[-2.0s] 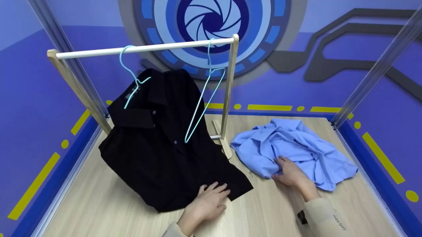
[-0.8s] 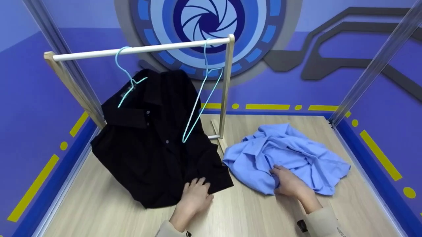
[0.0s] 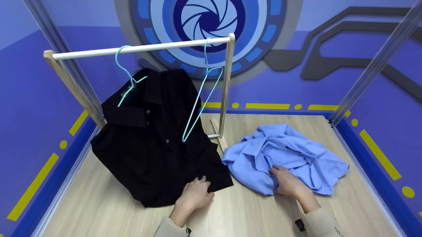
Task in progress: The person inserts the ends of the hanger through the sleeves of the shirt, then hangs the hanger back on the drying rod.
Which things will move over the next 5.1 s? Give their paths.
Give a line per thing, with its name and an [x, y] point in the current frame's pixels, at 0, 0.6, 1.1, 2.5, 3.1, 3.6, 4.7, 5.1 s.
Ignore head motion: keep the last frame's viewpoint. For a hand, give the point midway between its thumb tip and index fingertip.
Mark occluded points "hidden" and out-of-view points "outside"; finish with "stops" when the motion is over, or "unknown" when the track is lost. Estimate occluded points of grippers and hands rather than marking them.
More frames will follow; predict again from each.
light blue shirt: [284, 157] [284, 157] [285, 157] [280, 167] [277, 170] [267, 173] [259, 174] [258, 174]
left hand: [214, 190] [214, 189] [214, 190] [204, 180] [210, 173] [222, 170] stops
right hand: [275, 183] [275, 183] [275, 183] [270, 194] [265, 198] [255, 202] [252, 188] [276, 170]

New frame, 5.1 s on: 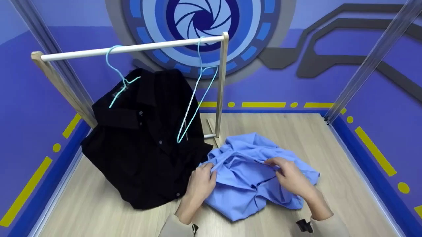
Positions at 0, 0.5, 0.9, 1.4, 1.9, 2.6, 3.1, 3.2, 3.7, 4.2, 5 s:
light blue shirt: [255, 174] [254, 174] [252, 174] [250, 174] [248, 173] [246, 174] [244, 173] [243, 173] [242, 173] [241, 174] [237, 172]
left hand: [217, 171] [214, 169] [208, 166] [206, 166] [204, 165] [214, 169] [212, 171] [213, 167] [218, 167] [214, 170] [204, 156]
right hand: [273, 169] [282, 166] [281, 172] [274, 179] [273, 179] [266, 176] [266, 167] [266, 166] [266, 162] [267, 158] [266, 155]

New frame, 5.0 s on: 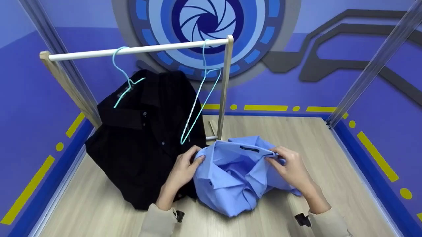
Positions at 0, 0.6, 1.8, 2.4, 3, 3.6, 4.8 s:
left hand: [207, 157] [203, 153] [201, 154] [190, 149] [174, 129] [188, 120] [194, 120]

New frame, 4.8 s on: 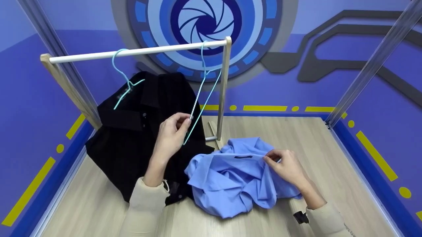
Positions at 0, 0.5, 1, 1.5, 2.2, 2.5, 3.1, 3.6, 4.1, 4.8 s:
turquoise wire hanger: [202, 94] [200, 94] [201, 94] [199, 94] [196, 95] [194, 101] [193, 109] [189, 113] [186, 122] [185, 130]
left hand: [193, 121] [191, 121] [190, 122] [187, 123] [181, 127] [177, 130] [166, 135] [158, 140] [152, 145] [148, 151]

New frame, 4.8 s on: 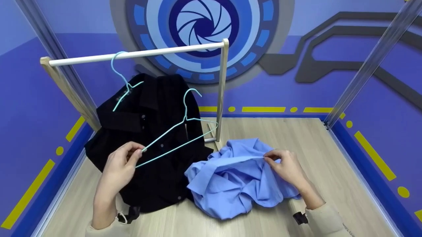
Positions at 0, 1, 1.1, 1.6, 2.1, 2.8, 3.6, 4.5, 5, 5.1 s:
turquoise wire hanger: [184, 132] [190, 137] [191, 138] [200, 147] [205, 153] [211, 158] [224, 160] [231, 161] [238, 161] [238, 161]
left hand: [147, 152] [148, 157] [148, 158] [154, 161] [158, 166] [164, 169] [180, 169] [189, 170] [196, 169] [197, 169]
right hand: [266, 160] [267, 157] [267, 157] [268, 156] [269, 154] [270, 152] [266, 150] [263, 151] stops

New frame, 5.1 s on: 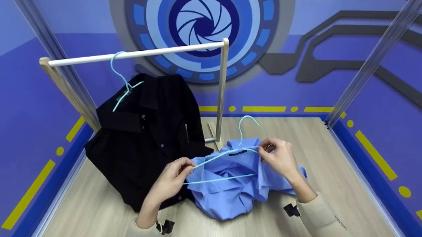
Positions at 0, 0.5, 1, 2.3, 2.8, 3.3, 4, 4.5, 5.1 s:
turquoise wire hanger: [239, 161] [242, 162] [244, 162] [249, 161] [251, 161] [253, 158] [255, 157] stops
left hand: [197, 170] [201, 170] [204, 170] [210, 168] [210, 166] [203, 161] [199, 166] [205, 175] [201, 170]

